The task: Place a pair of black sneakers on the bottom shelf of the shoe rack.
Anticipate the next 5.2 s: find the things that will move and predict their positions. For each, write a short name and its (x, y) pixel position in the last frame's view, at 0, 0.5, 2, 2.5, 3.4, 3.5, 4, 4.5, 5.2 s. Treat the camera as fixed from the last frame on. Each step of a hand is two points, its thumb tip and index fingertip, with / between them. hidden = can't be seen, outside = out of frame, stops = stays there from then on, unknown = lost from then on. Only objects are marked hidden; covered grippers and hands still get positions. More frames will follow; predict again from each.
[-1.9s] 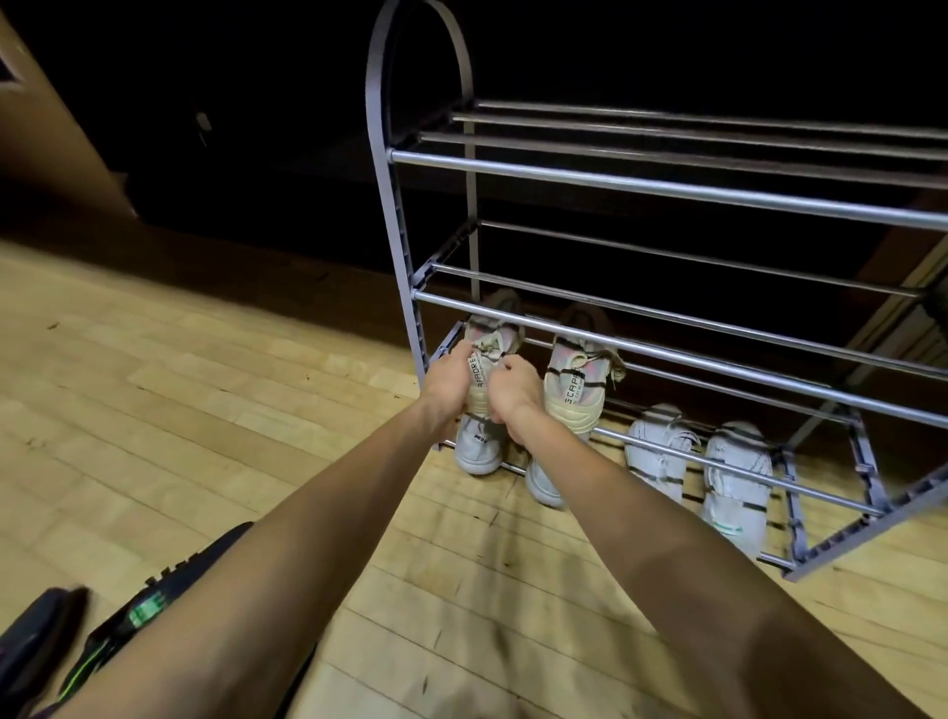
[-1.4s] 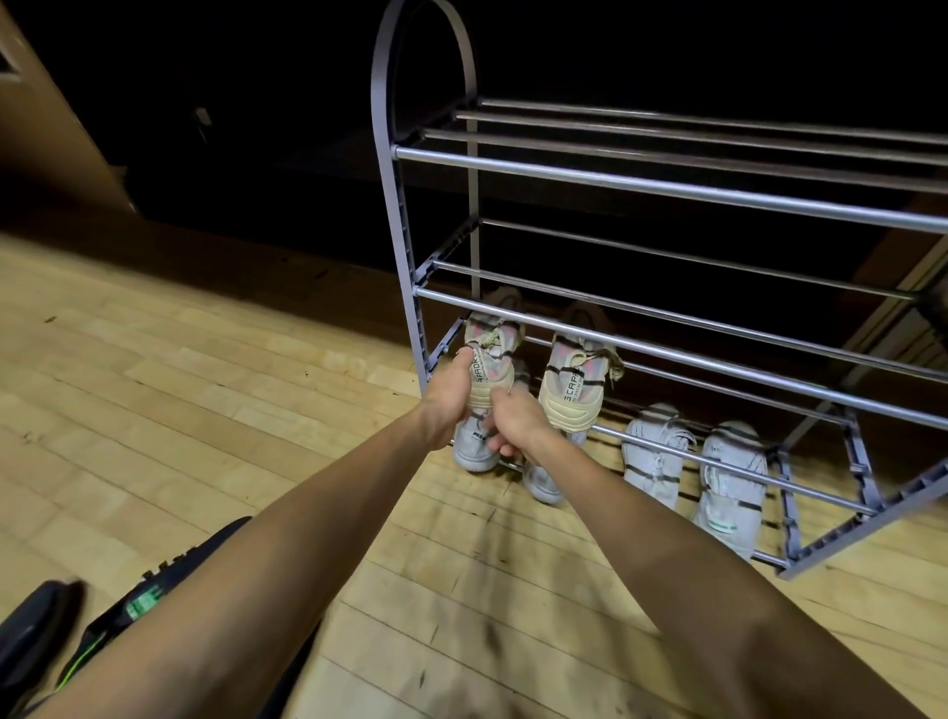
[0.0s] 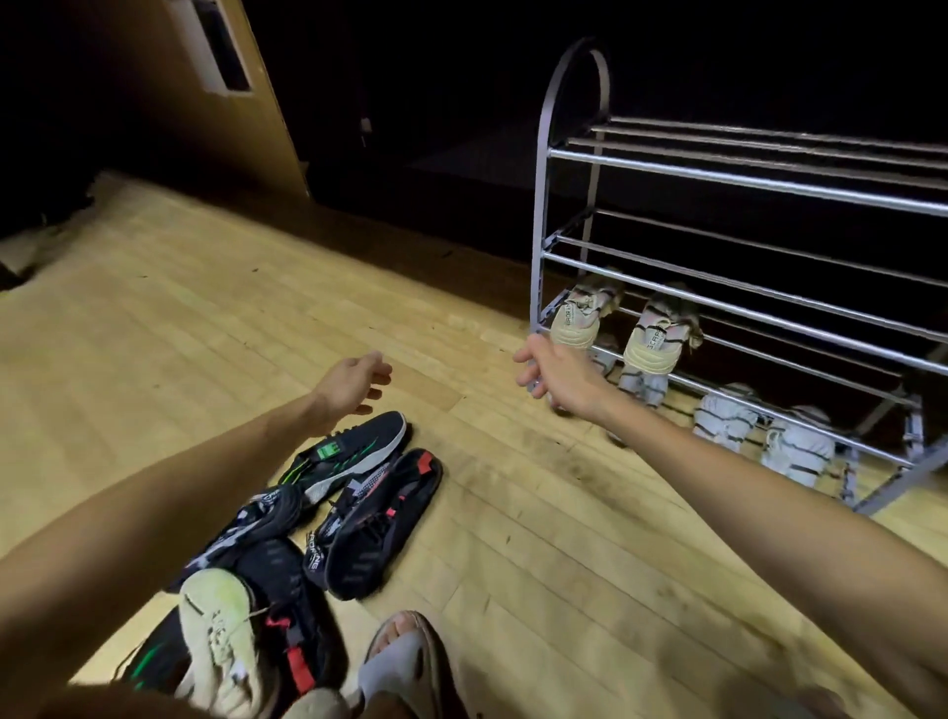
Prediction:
black sneaker with red heel strap: (384, 523) (384, 523) (452, 530) (564, 501) (749, 443) (761, 430) (819, 398) (827, 409) (839, 405)
left hand: (376, 354)/(391, 372) (339, 459)/(351, 477) (373, 507)/(393, 498) (491, 435)/(501, 436) (735, 451)/(770, 463) (752, 435)/(779, 448) (800, 373)/(838, 394) (795, 376)/(801, 390) (591, 349)/(620, 358)
right hand: (531, 334)/(515, 365) (499, 408)/(481, 436) (481, 450)/(491, 434) (586, 481)/(584, 491) (789, 432)/(772, 449) (799, 419)/(782, 435) (888, 374)/(868, 388) (897, 394)/(880, 410) (759, 336)/(722, 355)

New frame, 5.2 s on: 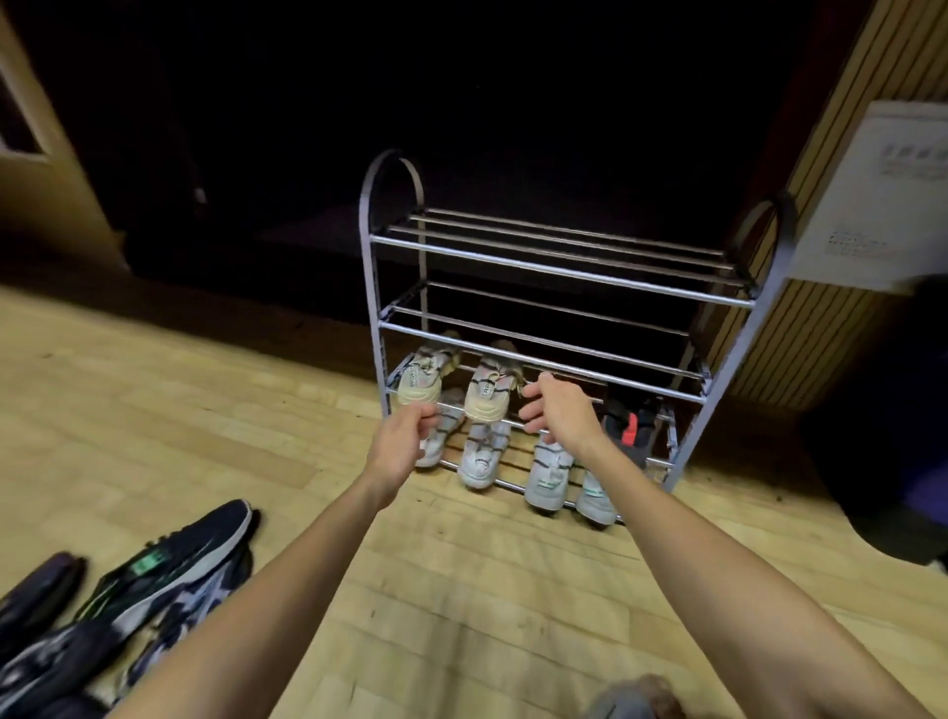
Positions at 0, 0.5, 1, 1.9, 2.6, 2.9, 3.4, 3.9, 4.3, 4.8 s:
black sneaker with red heel strap: outside outside outside outside outside (105, 716) (290, 591) (463, 479) (506, 483) (515, 463)
left hand: (416, 407)/(443, 412) (212, 477)/(244, 481) (102, 594)/(138, 593) outside (127, 644)/(150, 659) (183, 585)/(223, 588) (305, 504)/(331, 508) (458, 505)/(463, 504) (506, 529)/(498, 510) (504, 512)/(495, 477)
right hand: (542, 381)/(522, 400) (383, 427)/(366, 462) (271, 509)/(260, 549) (222, 625)/(221, 666) (227, 629)/(236, 664) (244, 610)/(244, 644) (363, 548)/(354, 559) (508, 495)/(493, 498) (546, 502)/(530, 495) (551, 498)/(537, 486)

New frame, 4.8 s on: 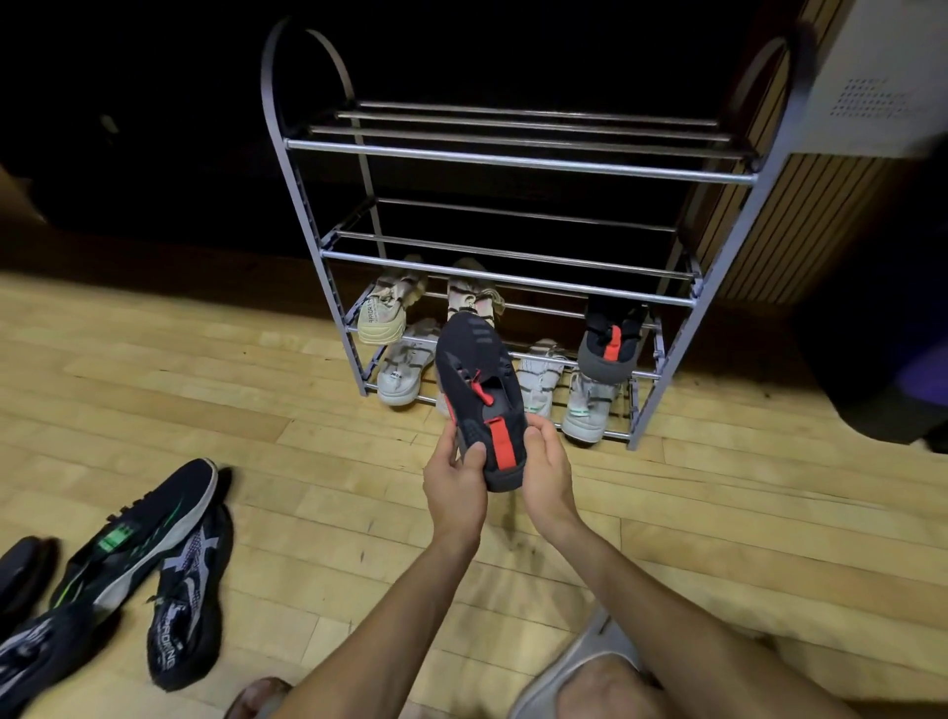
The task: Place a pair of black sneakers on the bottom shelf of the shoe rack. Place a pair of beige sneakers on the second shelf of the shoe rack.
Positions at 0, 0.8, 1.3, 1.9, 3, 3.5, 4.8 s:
black sneaker with red heel strap: (481, 399) (527, 340) (531, 329) (524, 325) stops
left hand: (479, 449)/(467, 413) (500, 359)/(506, 335) (506, 327)/(500, 317) (497, 326)/(495, 314) (361, 334)/(378, 327) outside outside
right hand: (530, 428)/(514, 417) (552, 358)/(544, 354) (554, 335)/(544, 346) (549, 329)/(537, 332) (489, 327)/(466, 328) (224, 371)/(204, 436) (88, 670)/(107, 693)

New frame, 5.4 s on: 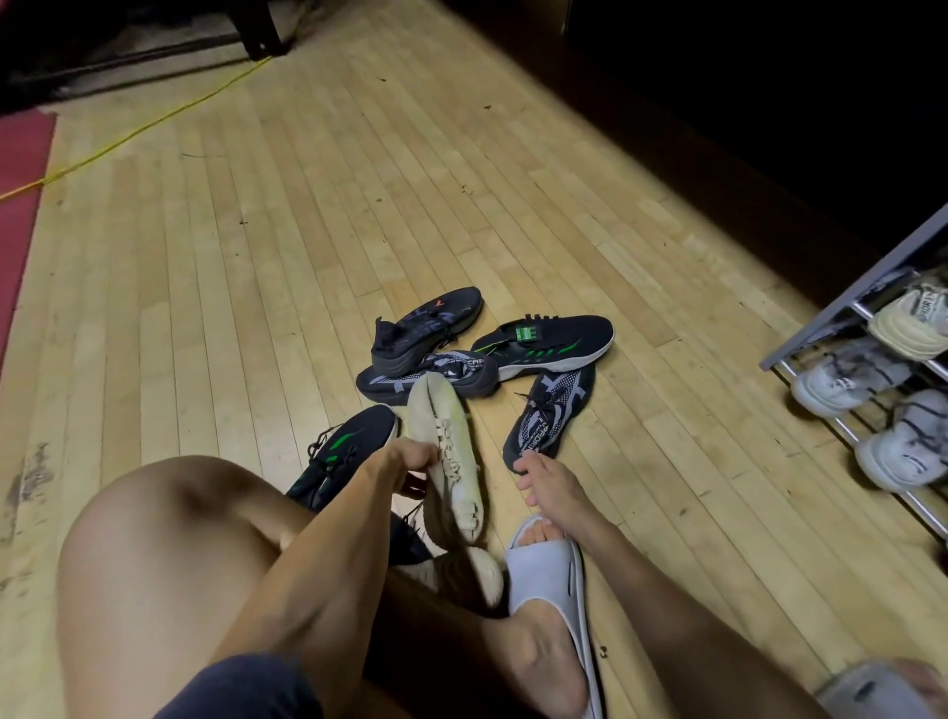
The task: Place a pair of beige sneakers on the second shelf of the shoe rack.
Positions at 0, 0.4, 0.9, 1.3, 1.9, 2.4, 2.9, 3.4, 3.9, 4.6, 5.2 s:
beige knit sneaker: (447, 457) (505, 411) (673, 361) (898, 316) outside outside outside outside outside stops
left hand: (429, 461)/(438, 469) (489, 420)/(500, 412) (670, 342)/(675, 366) (940, 280)/outside outside outside outside outside outside (619, 231)/(642, 240) (497, 414)/(509, 422)
right hand: (529, 453)/(513, 470) (543, 446)/(535, 459) (720, 415)/(724, 448) outside outside outside outside outside outside (829, 250)/(776, 307) (618, 412)/(605, 451)

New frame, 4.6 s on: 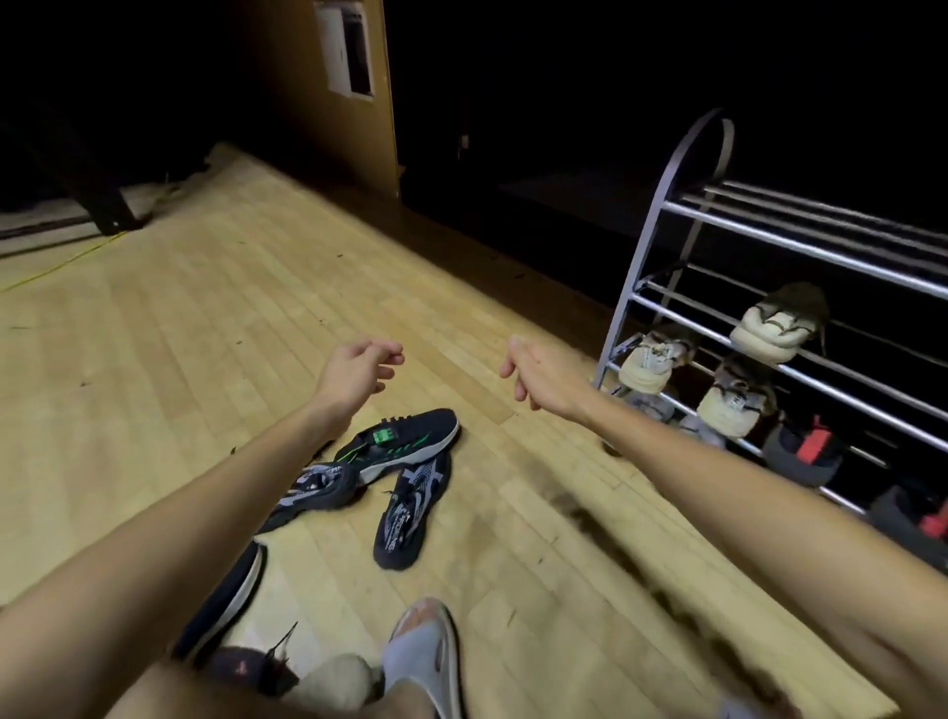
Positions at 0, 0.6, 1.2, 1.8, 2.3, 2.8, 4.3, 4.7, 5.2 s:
beige knit sneaker: (332, 686) (332, 686) (332, 686) (339, 688) (331, 583) (479, 459) (691, 294) (684, 270) (701, 295)
left hand: (387, 345)/(403, 349) (334, 512)/(347, 517) (351, 618)/(345, 631) (369, 634)/(351, 668) (358, 472)/(367, 515) (457, 396)/(466, 425) (694, 285)/(676, 301) (684, 257)/(683, 268) (676, 262)/(687, 303)
right hand: (514, 338)/(505, 379) (432, 482)/(430, 520) (409, 565)/(415, 606) (420, 561)/(423, 604) (455, 498)/(446, 542) (514, 435)/(486, 475) (709, 305)/(693, 305) (705, 265)/(693, 275) (711, 293)/(720, 303)

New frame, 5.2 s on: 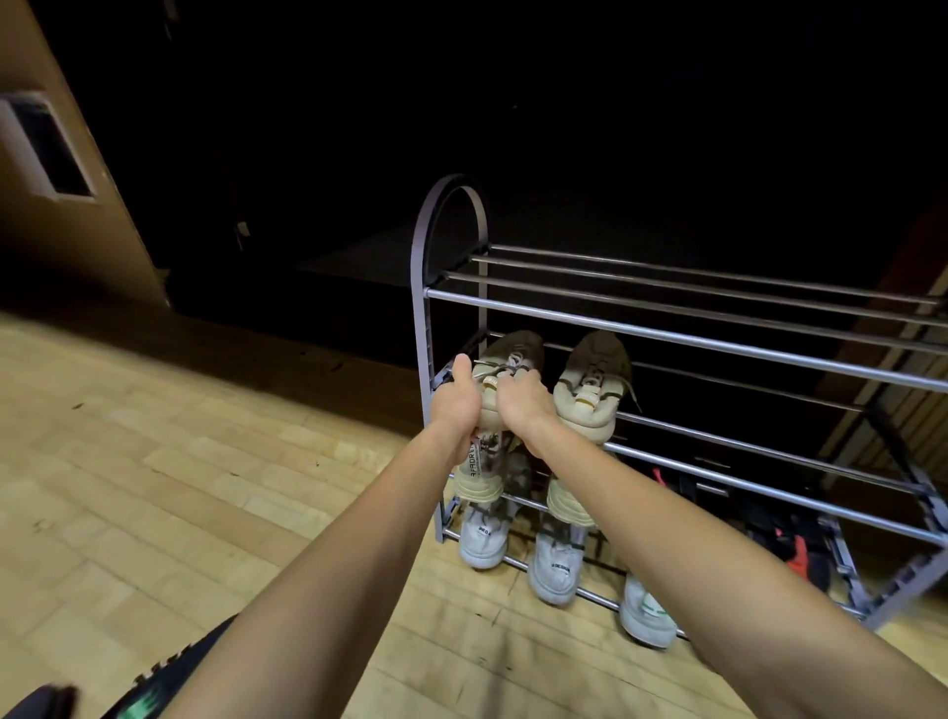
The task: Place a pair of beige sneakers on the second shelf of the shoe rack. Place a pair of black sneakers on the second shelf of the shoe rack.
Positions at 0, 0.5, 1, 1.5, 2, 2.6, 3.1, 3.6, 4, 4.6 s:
left hand: (461, 353)/(491, 393) (458, 359)/(495, 388) (438, 353)/(457, 366) (270, 391)/(311, 405) outside outside outside outside outside outside
right hand: (512, 375)/(527, 379) (513, 383)/(526, 377) (513, 373)/(522, 369) (426, 401)/(421, 422) (259, 648)/(237, 679) outside outside outside outside outside

